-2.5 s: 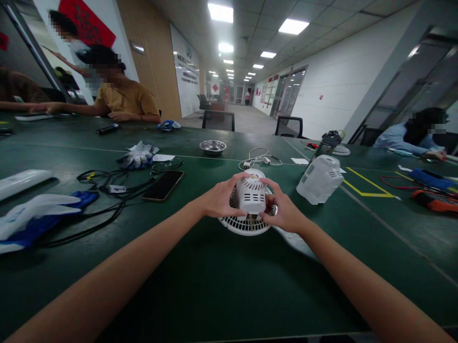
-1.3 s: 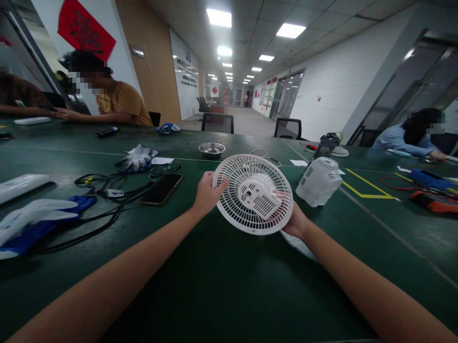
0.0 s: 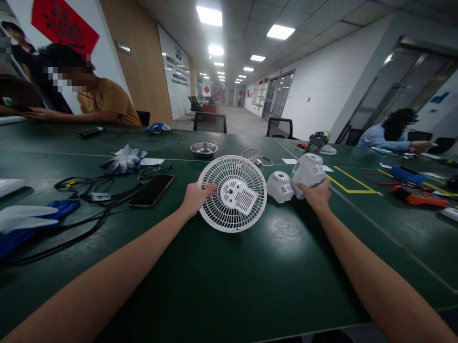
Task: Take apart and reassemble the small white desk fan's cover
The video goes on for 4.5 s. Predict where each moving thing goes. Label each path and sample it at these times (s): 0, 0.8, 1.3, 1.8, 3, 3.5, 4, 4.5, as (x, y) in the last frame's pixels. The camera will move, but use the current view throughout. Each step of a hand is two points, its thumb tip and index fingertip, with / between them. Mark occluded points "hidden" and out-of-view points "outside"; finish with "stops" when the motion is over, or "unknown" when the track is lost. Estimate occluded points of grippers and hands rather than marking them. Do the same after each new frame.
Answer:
white round fan grille with motor: (232, 194) (233, 194) (232, 193) (232, 194) (237, 190) (228, 211) stops
white vented motor cover: (280, 187) (289, 187) hidden hidden hidden hidden hidden hidden
white vented motor cover: hidden hidden hidden (303, 163) (267, 182) (267, 182) (265, 184) (245, 183)
left hand: (215, 185)/(214, 185) (216, 185)/(215, 185) (215, 185)/(214, 186) (216, 185)/(214, 185) (197, 171)/(209, 182) (216, 186)/(216, 190) (216, 185)/(215, 187) (215, 181)/(214, 181)
right hand: (299, 183)/(321, 177) (297, 176)/(318, 171) (313, 174)/(335, 167) (296, 178)/(318, 164) (259, 192)/(259, 192) (250, 213)/(256, 203) (268, 191)/(275, 177) (254, 196)/(264, 178)

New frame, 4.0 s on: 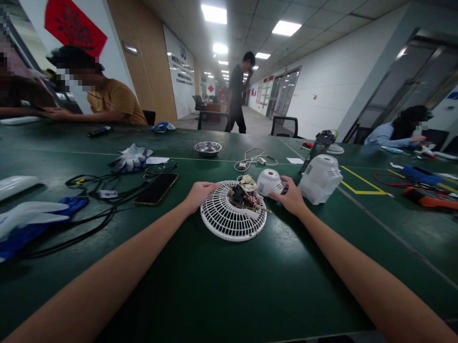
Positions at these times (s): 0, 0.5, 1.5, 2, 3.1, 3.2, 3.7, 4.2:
white round fan grille with motor: (233, 210) (233, 210) (232, 220) (231, 217) (238, 214) stops
white vented motor cover: (270, 184) (250, 183) (246, 196) (245, 194) (244, 193) (244, 193) (244, 194) (247, 190)
left hand: (220, 185)/(219, 187) (219, 181)/(218, 181) (238, 210)/(240, 191) (237, 207)/(238, 189) (242, 214)/(242, 178) (242, 215)/(243, 178) (243, 216)/(244, 179) (245, 209)/(242, 172)
right hand: (272, 191)/(280, 178) (259, 196)/(269, 179) (252, 209)/(256, 180) (249, 209)/(256, 180) (255, 213)/(255, 176) (255, 213)/(254, 176) (256, 213)/(252, 181) (250, 209)/(259, 174)

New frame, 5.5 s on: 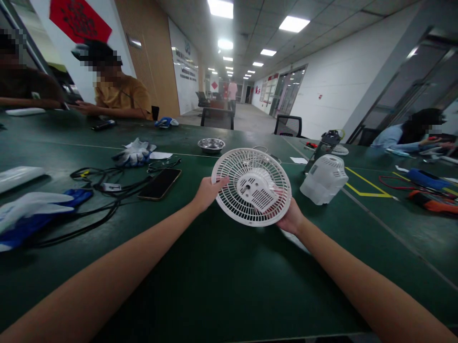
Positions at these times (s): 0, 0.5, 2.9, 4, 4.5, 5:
white vented motor cover: hidden hidden hidden hidden (344, 159) (285, 178)
stack of white motor covers: (323, 179) (323, 179) (329, 173) (332, 173) (331, 179) (331, 179)
left hand: (229, 179)/(229, 180) (234, 189)/(232, 190) (228, 187)/(226, 186) stops

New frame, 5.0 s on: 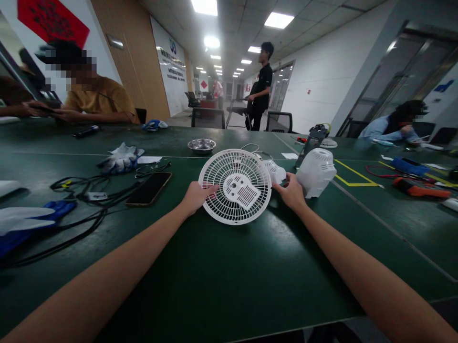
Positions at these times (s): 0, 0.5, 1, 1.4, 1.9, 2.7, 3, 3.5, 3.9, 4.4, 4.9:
white round fan grille with motor: (235, 187) (235, 187) (235, 187) (236, 187) (238, 191) (230, 203) (231, 204) (231, 206) (231, 207) (229, 217) (230, 218)
white vented motor cover: (275, 173) (272, 176) (274, 176) (274, 176) (274, 176) (270, 177) (269, 175) (243, 178) (241, 184) (244, 191) (244, 191)
left hand: (218, 187)/(217, 187) (218, 187)/(217, 186) (219, 187)/(217, 186) (218, 185)/(217, 186) (202, 171)/(219, 184) (215, 183)/(219, 183) (213, 181)/(212, 179) (216, 186)/(221, 180) (217, 188)/(225, 179) (234, 207)/(233, 190) unknown
right hand: (272, 182)/(283, 174) (275, 182)/(282, 178) (263, 185)/(262, 193) (256, 187)/(249, 190) (259, 191)/(266, 183) (272, 189)/(278, 170) (277, 177)/(279, 175) (252, 197)/(262, 174) (250, 203)/(254, 177) (252, 208)/(255, 178) (249, 206)/(251, 182)

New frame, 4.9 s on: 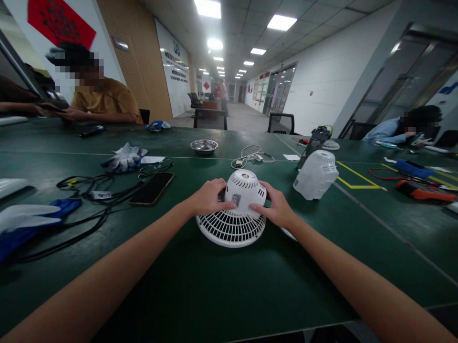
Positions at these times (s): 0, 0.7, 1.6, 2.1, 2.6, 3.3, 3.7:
white round fan grille with motor: (231, 218) (230, 219) (234, 214) (235, 215) (235, 207) (247, 186) (247, 192)
white vented motor cover: (245, 192) (245, 193) (243, 193) (244, 194) (248, 186) (256, 189) (259, 191)
right hand: (250, 207)/(253, 183) (248, 209)/(253, 182) (254, 215)/(252, 179) (253, 213)/(253, 178) (254, 202)/(260, 172) (268, 184)/(258, 186) (266, 184)/(261, 179)

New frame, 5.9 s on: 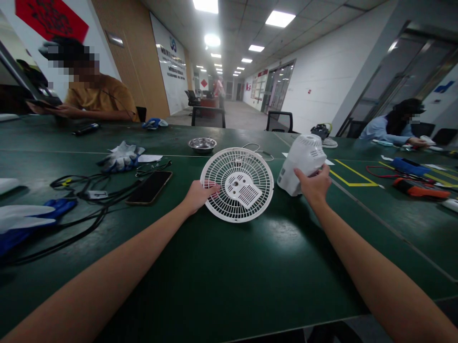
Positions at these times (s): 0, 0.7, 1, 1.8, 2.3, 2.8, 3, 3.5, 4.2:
white round fan grille with motor: (237, 185) (237, 185) (237, 185) (238, 185) (237, 185) (238, 185) (239, 185) (247, 179) (230, 204)
white vented motor cover: hidden hidden (323, 150) (276, 176) (275, 175) stops
stack of white motor covers: (302, 165) (314, 166) (311, 172) stops
left hand: (221, 187)/(220, 186) (221, 187)/(219, 186) (221, 187)/(219, 186) (220, 187)/(220, 186) (220, 187)/(220, 186) (220, 187)/(219, 186) (219, 186)/(219, 186) (201, 168)/(213, 182) (215, 184)/(219, 185)
right hand: (297, 170)/(320, 163) (314, 168)/(337, 160) (310, 168)/(341, 155) (275, 186)/(281, 180) (276, 187)/(278, 180) (278, 179)/(280, 174) (264, 184)/(256, 186) (268, 182)/(268, 174) (252, 205)/(255, 179)

